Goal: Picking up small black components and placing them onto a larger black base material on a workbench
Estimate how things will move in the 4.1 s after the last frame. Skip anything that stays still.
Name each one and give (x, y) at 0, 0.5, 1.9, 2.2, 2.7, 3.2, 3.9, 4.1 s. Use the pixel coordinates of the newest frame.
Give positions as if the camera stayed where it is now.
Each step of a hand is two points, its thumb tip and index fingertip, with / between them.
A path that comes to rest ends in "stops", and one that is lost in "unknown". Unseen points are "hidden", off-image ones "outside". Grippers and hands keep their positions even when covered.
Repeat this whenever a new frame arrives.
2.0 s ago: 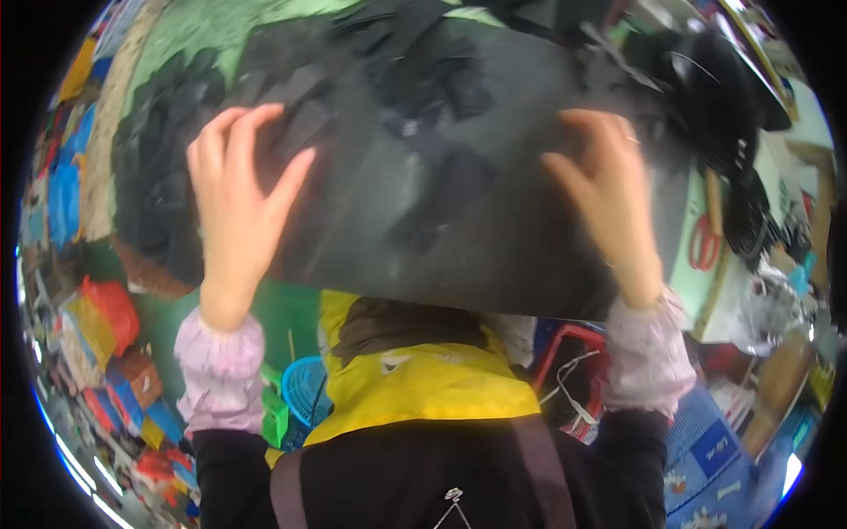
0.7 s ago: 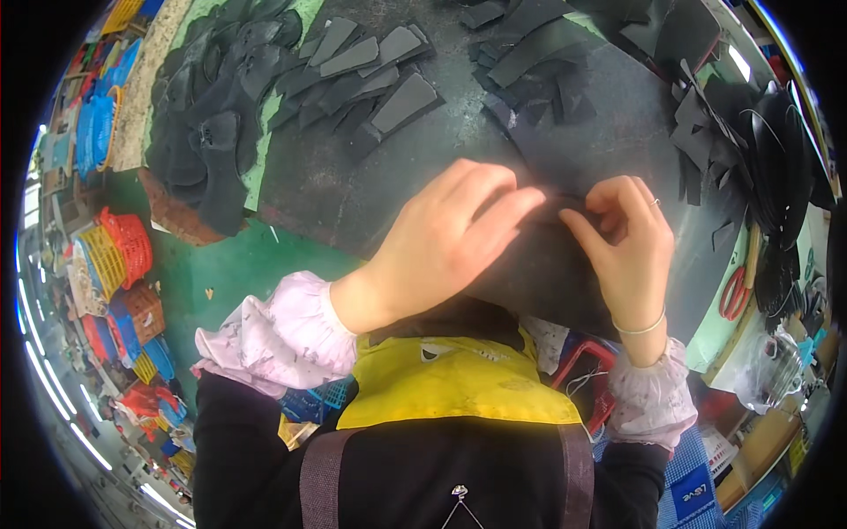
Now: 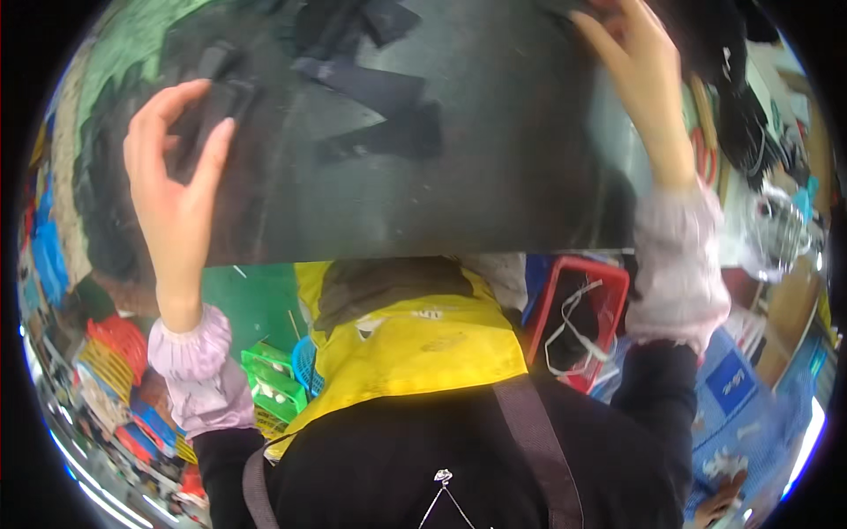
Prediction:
black tapered base piece: (386, 136) (386, 136) (386, 136) (432, 211) (398, 179) (226, 149) stops
black tapered base piece: (373, 87) (373, 87) (373, 87) (373, 87) (373, 87) (373, 87) (373, 87) (416, 190)
left hand: (237, 129)/(219, 90) (346, 180)/(379, 141) (386, 132)/(388, 115) (378, 249)/(385, 232) (343, 199)/(348, 165) (374, 119)/(389, 98) (411, 110)/(431, 86) (369, 217)/(384, 204)
right hand: (589, 31)/(597, 10) (552, 44)/(551, 28) (505, 167)/(510, 158) (453, 178)/(458, 169) (456, 178)/(463, 158) (501, 66)/(525, 58) (543, 82)/(539, 65) (486, 153)/(488, 145)

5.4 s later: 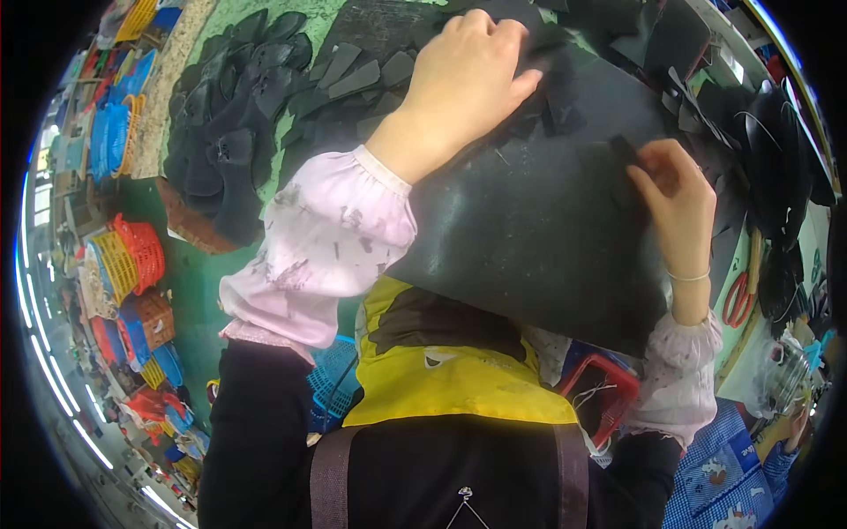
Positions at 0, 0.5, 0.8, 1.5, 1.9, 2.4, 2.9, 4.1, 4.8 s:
black tapered base piece: hidden (542, 218) (536, 228) (519, 253) (518, 261) (517, 270) (515, 279) (398, 120) (398, 120)
black tapered base piece: hidden hidden hidden hidden hidden hidden hidden (579, 225) (527, 264)
small dark grey strip: hidden (622, 221) (616, 231) (598, 258) (575, 251) (585, 273) (531, 263) hidden hidden
left hand: (530, 73)/(524, 36) (496, 204)/(531, 185) (533, 214)/(560, 195) (475, 247)/(518, 230) (550, 255)/(538, 262) (558, 275)/(561, 285) (455, 284)/(490, 275) (518, 215)/(543, 193) (478, 291)/(499, 276)
right hand: (635, 170)/(647, 157) (649, 208)/(649, 201) (653, 215)/(655, 202) (611, 232)/(617, 219) (647, 226)/(653, 207) (593, 264)/(590, 233) (540, 255)/(544, 250) (623, 148)/(637, 142) (549, 249)/(564, 250)

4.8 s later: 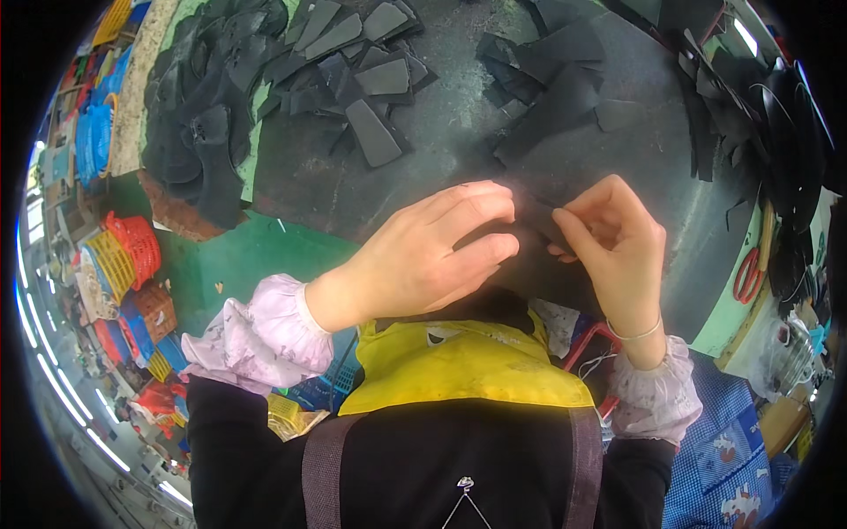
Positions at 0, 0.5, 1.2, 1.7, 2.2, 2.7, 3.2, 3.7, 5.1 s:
black tapered base piece: (532, 231) (549, 236) (370, 69) stops
black tapered base piece: hidden hidden hidden hidden hidden hidden (605, 113) (618, 144) (619, 128)
left hand: (480, 263)/(503, 246) (493, 255)/(518, 231) (529, 140)/(546, 101) (538, 148)/(572, 124) (581, 171)/(567, 136) (556, 142)/(550, 127) (425, 55)/(425, 53) (535, 162)/(553, 153) (484, 234)/(521, 172)
right hand: (557, 215)/(573, 216) (576, 225)/(606, 213) (633, 139)/(639, 111) (627, 155)/(632, 139) (609, 166)/(599, 147) (557, 175)/(571, 165) (633, 153)/(638, 168) (634, 170)/(643, 190) (678, 162)/(672, 143)

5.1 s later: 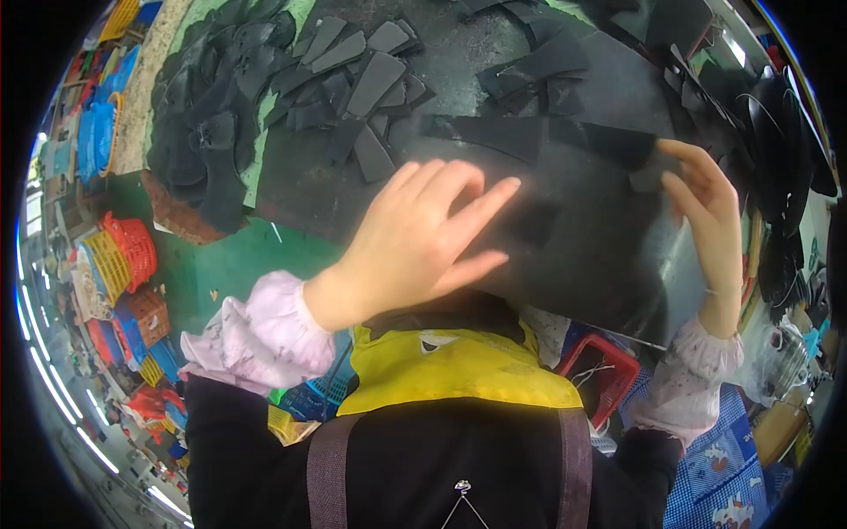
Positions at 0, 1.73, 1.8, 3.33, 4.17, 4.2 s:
black tapered base piece: (609, 143) (604, 139) (604, 139) (604, 139) (529, 220) (530, 221)
black tapered base piece: (492, 135) (492, 135) (513, 155) hidden (389, 106) (389, 106)
left hand: (478, 245)/(513, 185) (460, 145)/(465, 110) (470, 161)/(477, 131) (481, 137)/(494, 89) (481, 216)/(534, 205) (483, 218)/(535, 207)
right hand: (665, 175)/(660, 156) (710, 212)/(718, 217) (709, 217)/(719, 217) (722, 118)/(735, 92) (672, 215)/(686, 202) (673, 215)/(687, 203)

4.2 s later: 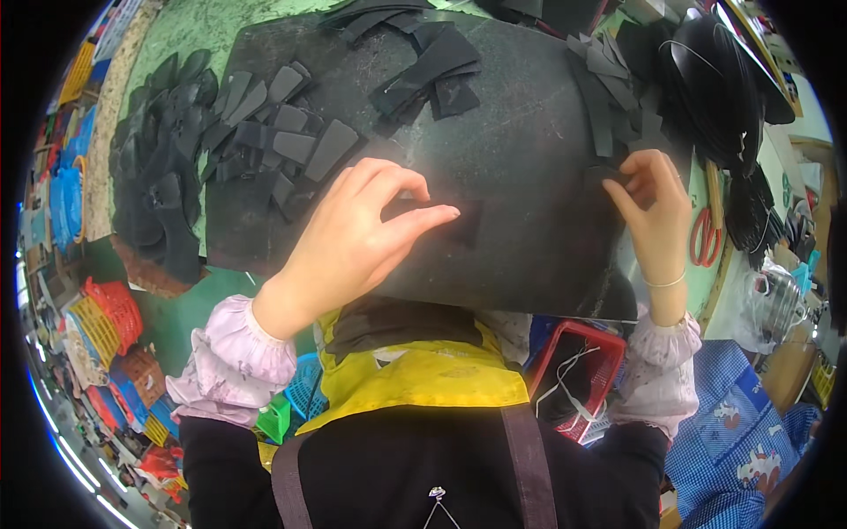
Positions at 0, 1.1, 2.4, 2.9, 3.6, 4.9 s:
black tapered base piece: (450, 225) (335, 151) (335, 151) (335, 151) hidden hidden
black tapered base piece: hidden hidden (441, 255) (446, 246) hidden (312, 146)
left hand: (404, 232)/(449, 211) (548, 175)/(541, 164) (395, 287)/(421, 267) (409, 284)/(437, 249) (400, 101)/(378, 64) (484, 193)/(474, 161)
right hand: (610, 184)/(622, 168) (653, 150)/(644, 144) (472, 230)/(481, 234) (489, 223)/(502, 215) (539, 149)/(547, 138) (548, 197)/(553, 186)

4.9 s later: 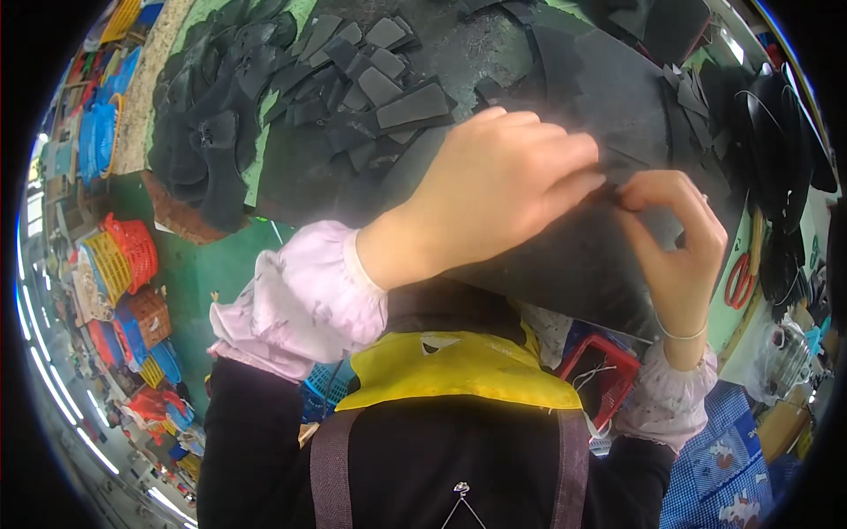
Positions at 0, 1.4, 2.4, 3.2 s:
black tapered base piece: hidden (506, 239) (472, 184) (356, 88)
left hand: (579, 198)/(576, 164) (462, 249)/(478, 231) (414, 186)/(410, 166) (565, 170)/(603, 156)
right hand: (631, 215)/(642, 207) (543, 212)/(548, 212) (548, 247)/(537, 210) (627, 206)/(632, 184)

